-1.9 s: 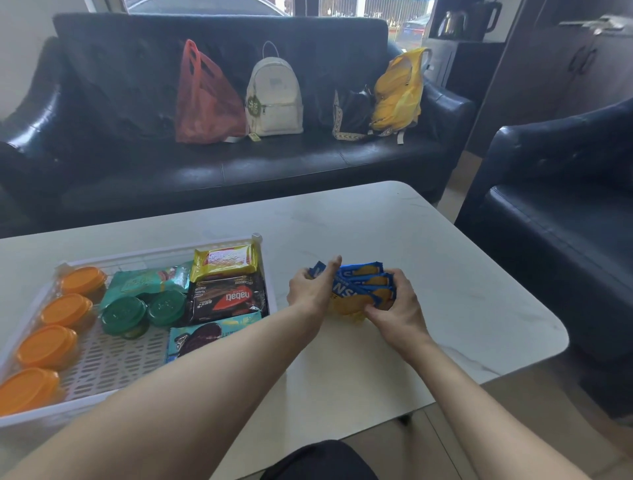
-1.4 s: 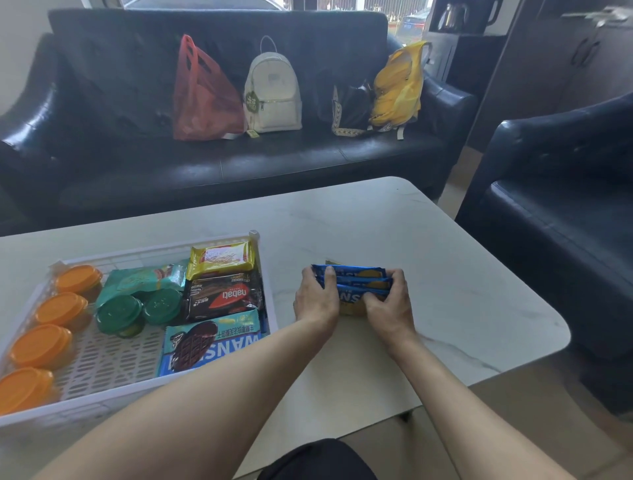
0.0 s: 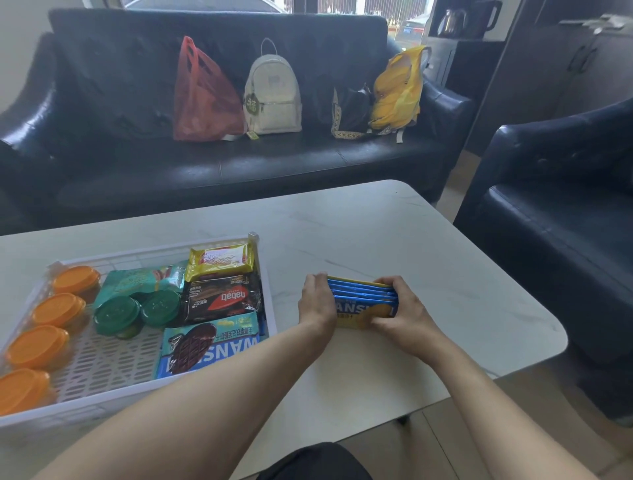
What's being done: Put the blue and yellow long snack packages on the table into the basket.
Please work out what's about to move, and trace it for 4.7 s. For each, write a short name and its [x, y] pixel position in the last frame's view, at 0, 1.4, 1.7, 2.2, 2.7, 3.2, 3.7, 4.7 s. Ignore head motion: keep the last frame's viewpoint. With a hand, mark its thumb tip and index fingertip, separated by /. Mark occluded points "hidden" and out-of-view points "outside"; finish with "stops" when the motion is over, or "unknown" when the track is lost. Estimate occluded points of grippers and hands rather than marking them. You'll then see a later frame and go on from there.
stack of blue and yellow snack packages: [359, 301] [332, 266] [276, 253] [149, 308] [99, 347] [83, 357] [93, 360] [112, 364]
left hand: [319, 271]/[331, 283] [309, 234]/[295, 251] [256, 231]/[254, 242] [127, 293]/[131, 313] [74, 330]/[62, 324] [98, 379]/[116, 313] [107, 385]/[121, 323] [129, 368]/[137, 325]
right hand: [369, 320]/[373, 288] [330, 284]/[339, 261] [291, 262]/[307, 238] [159, 308]/[193, 287] [109, 346]/[157, 308] [97, 359]/[145, 325] [90, 362]/[153, 333] [170, 351]/[168, 335]

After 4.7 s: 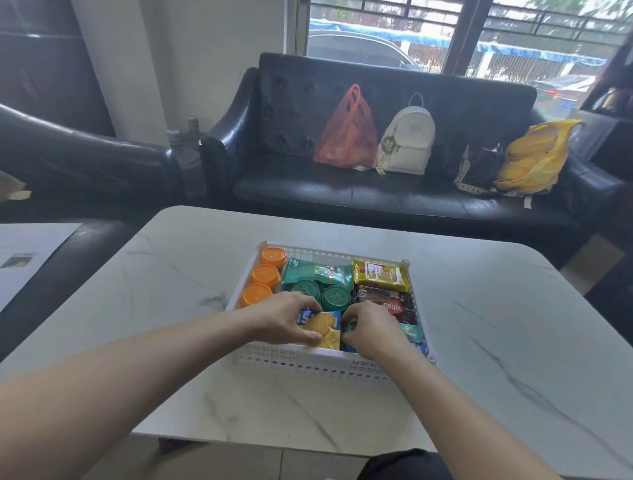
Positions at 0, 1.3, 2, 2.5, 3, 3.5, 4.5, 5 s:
white plastic basket of snacks: [327, 309] [327, 309] [327, 309] [327, 309] [327, 309] [327, 309] [374, 304] [375, 302]
left hand: [325, 336]/[323, 306] [308, 303]/[312, 285] [307, 303]/[310, 287] [305, 304]/[308, 286] [305, 309]/[308, 290] [288, 307]/[289, 282] [298, 299]/[296, 282] [293, 302]/[295, 283]
right hand: [346, 335]/[342, 321] [327, 311]/[329, 289] [349, 309]/[351, 290] [354, 312]/[358, 289] [375, 293]/[377, 290] [395, 306]/[405, 285] [470, 318]/[464, 301] [467, 316]/[463, 298]

